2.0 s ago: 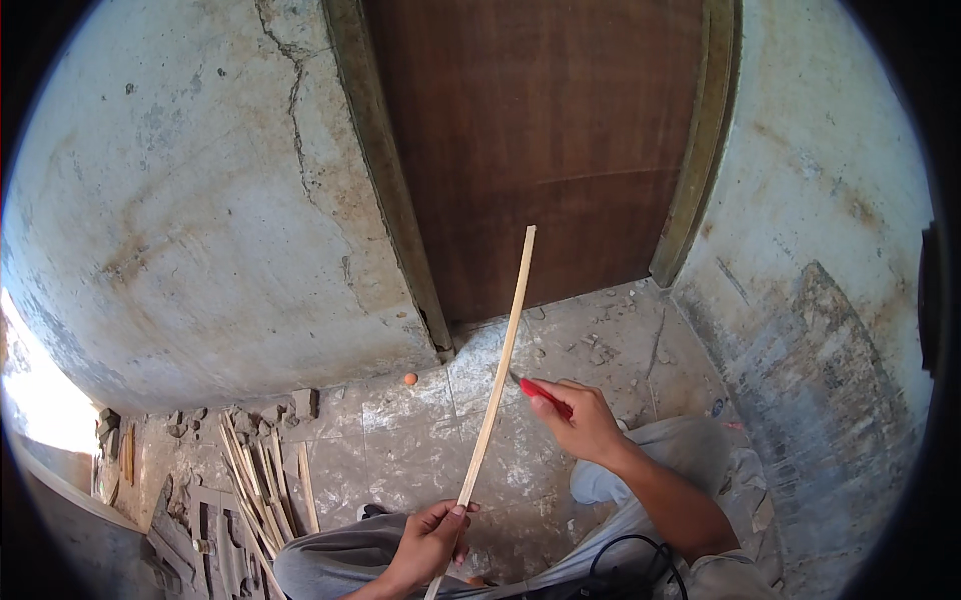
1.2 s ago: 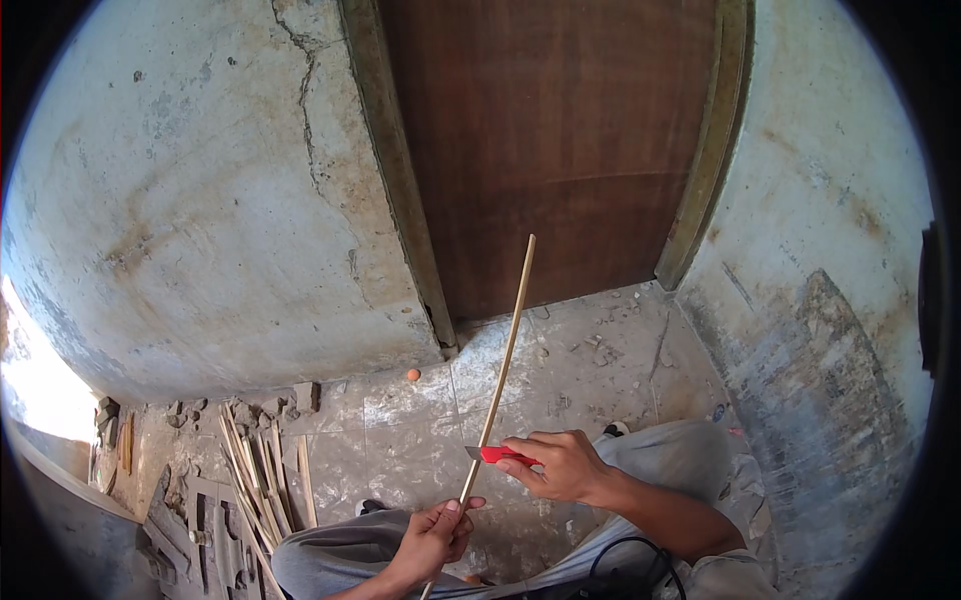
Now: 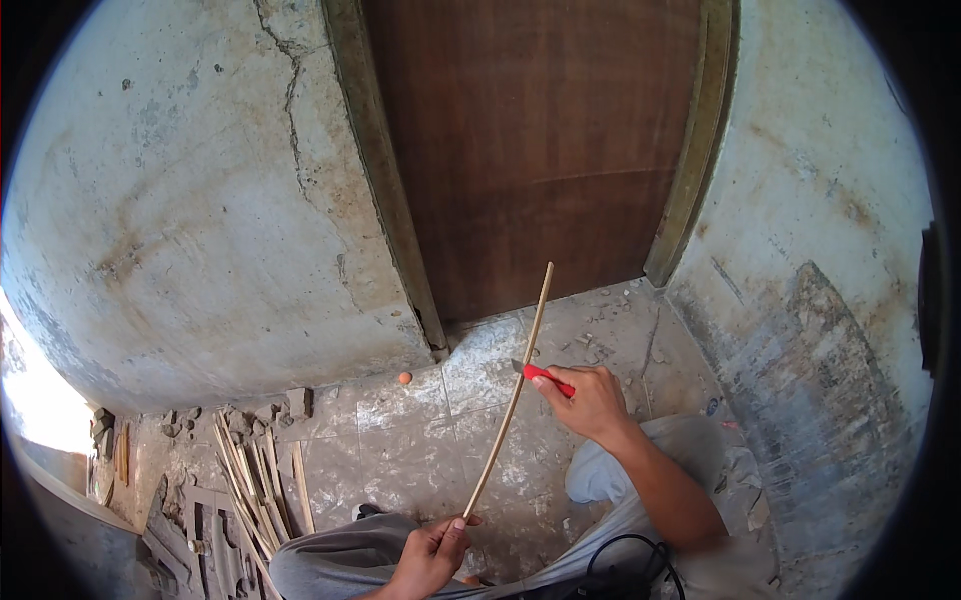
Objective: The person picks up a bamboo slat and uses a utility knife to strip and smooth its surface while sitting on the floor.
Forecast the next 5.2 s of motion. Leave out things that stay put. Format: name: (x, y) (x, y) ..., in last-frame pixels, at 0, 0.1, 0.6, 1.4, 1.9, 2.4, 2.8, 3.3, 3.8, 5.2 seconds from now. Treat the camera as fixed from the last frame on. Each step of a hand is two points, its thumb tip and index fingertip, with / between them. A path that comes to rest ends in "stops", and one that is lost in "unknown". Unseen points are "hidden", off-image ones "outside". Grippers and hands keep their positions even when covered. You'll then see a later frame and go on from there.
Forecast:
long bamboo slat: (502, 433) (506, 435) (514, 435) (503, 441) (475, 427) (471, 422) (479, 420) (479, 428) (485, 435) (478, 437)
red utility knife: (544, 376) (554, 363) (570, 341) (606, 345) (510, 426) (500, 439) (498, 445) (500, 435) (518, 404) (510, 409)
left hand: (462, 520)/(482, 526) (465, 523)/(483, 528) (467, 531)/(475, 531) (459, 518)/(482, 524) (445, 505)/(465, 513) (448, 504)/(468, 506) (454, 509)/(475, 511) (453, 509)/(475, 520) stops
right hand: (539, 383)/(547, 372) (548, 369)/(556, 361) (567, 341)/(571, 341) (607, 313)/(589, 333) (507, 431)/(509, 417) (498, 451)/(501, 432) (496, 457)/(499, 435) (500, 445)/(505, 428) (516, 410)/(526, 403) (507, 417)/(516, 408)

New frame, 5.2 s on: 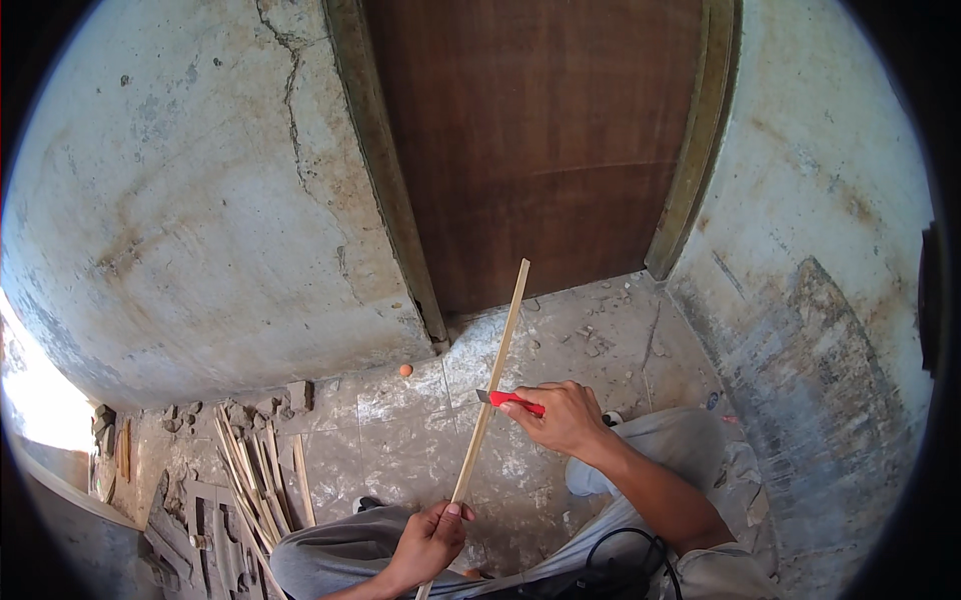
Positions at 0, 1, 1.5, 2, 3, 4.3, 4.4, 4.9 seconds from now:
long bamboo slat: (479, 429) (476, 435) (478, 435) (506, 431) (473, 417) (475, 430) stops
red utility knife: (510, 400) (509, 393) (514, 388) (580, 328) (497, 445) (492, 452) (492, 451) (495, 443)
left hand: (457, 505)/(473, 519) (455, 507)/(469, 521) (459, 511)/(471, 526) (469, 511)/(485, 525) (446, 490)/(468, 499) stops
right hand: (507, 409)/(517, 399) (507, 400)/(518, 393) (512, 393)/(521, 384) (574, 330)/(580, 335) (495, 457)/(498, 439) (491, 462)/(495, 448) (491, 462)/(495, 448) (493, 454)/(502, 439)

